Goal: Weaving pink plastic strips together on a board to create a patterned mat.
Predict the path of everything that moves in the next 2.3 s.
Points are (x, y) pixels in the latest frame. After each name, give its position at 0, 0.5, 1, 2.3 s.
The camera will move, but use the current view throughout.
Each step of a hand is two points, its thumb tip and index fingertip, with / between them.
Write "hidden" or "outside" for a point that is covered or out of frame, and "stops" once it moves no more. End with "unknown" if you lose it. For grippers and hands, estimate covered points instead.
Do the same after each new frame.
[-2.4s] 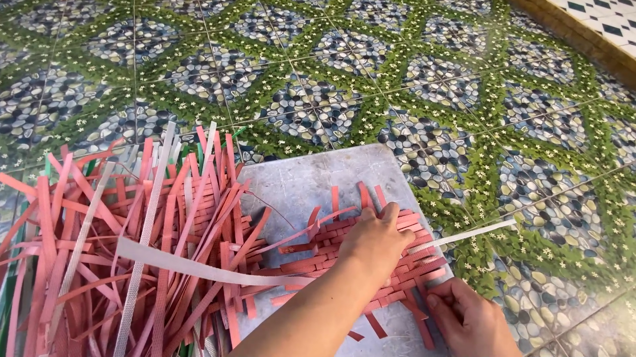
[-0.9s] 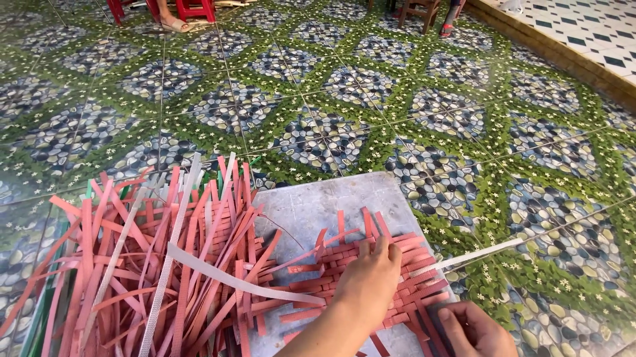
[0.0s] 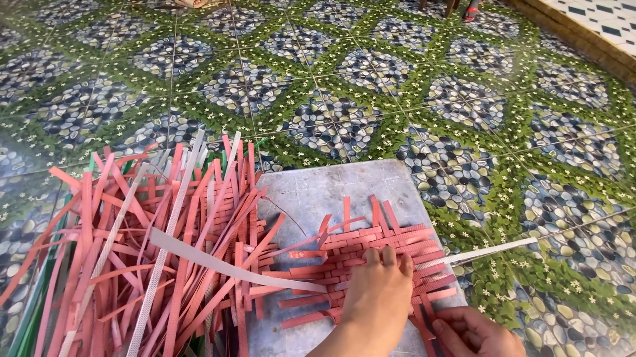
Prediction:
left hand: (402, 298)/(400, 263) (393, 296)/(393, 277) (392, 298)/(394, 290) (392, 299)/(413, 246)
right hand: (433, 325)/(434, 321) (436, 324)/(434, 325) (432, 312)/(429, 312) (433, 332)/(433, 314)

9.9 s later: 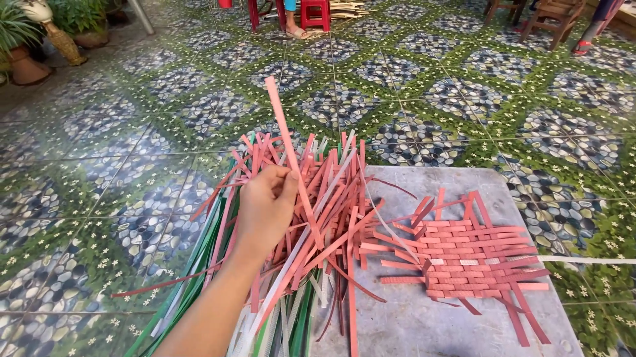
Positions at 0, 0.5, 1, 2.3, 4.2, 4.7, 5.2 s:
pink plastic strip: (294, 167) (387, 219) (498, 282) (516, 263) hidden (549, 350) (564, 334)

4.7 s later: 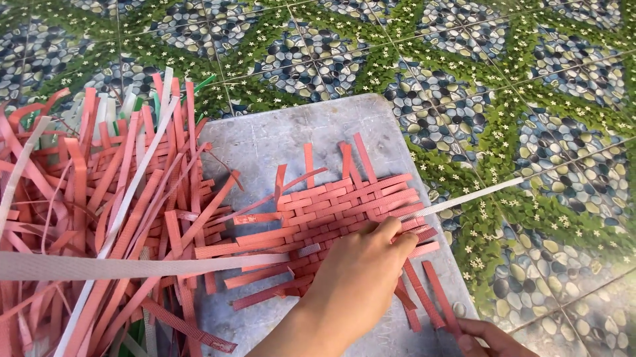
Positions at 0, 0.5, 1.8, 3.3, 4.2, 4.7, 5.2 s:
pink plastic strip: (443, 299) (455, 293) (438, 274) (430, 267) (426, 266) (424, 265) (422, 262)
left hand: (374, 263)/(409, 241) (379, 269)/(399, 257) (395, 270)/(405, 250) (397, 221)/(415, 225) (397, 220)/(414, 224) (400, 220)/(418, 217) (426, 213)/(423, 212)
right hand: (458, 332)/(447, 317) (462, 310)/(447, 302) (443, 279)/(440, 281) (437, 268)/(444, 295) (435, 269)/(444, 296) stops

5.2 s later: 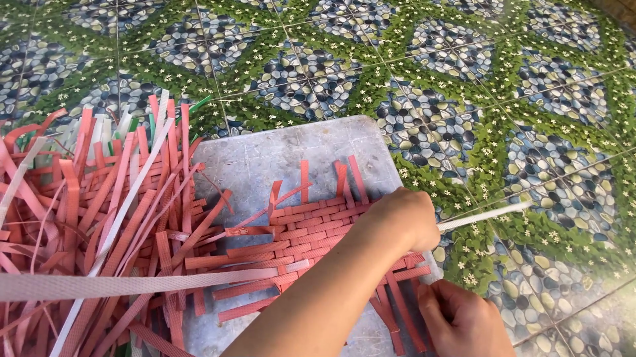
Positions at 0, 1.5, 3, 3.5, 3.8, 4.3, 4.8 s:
long white plastic strip: (273, 272) (267, 273) (270, 274) (262, 271) (259, 274) (260, 273) (270, 273)
left hand: (417, 236)/(415, 234) (398, 242)/(416, 236) (398, 251)/(405, 245) (395, 247)/(404, 246) (391, 238)/(407, 244) (390, 232)/(413, 245) (396, 234)/(415, 247)

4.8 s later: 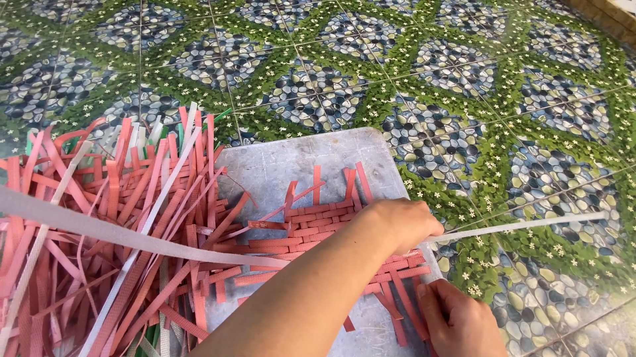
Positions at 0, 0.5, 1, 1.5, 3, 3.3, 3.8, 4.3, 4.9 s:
left hand: (396, 230)/(413, 241) (405, 232)/(414, 244) (395, 241)/(412, 241) (393, 237)/(410, 237) (386, 236)/(406, 242) (389, 234)/(400, 239) (389, 232)/(399, 241) (380, 240)/(403, 243) (379, 239)/(408, 234)
right hand: (424, 290)/(431, 316) (423, 291)/(434, 320) (424, 292)/(436, 319) (422, 291)/(430, 316) (432, 306)/(433, 304) (427, 303)/(429, 304) (426, 307)/(430, 308) (425, 304)/(428, 305) (423, 296)/(427, 297)

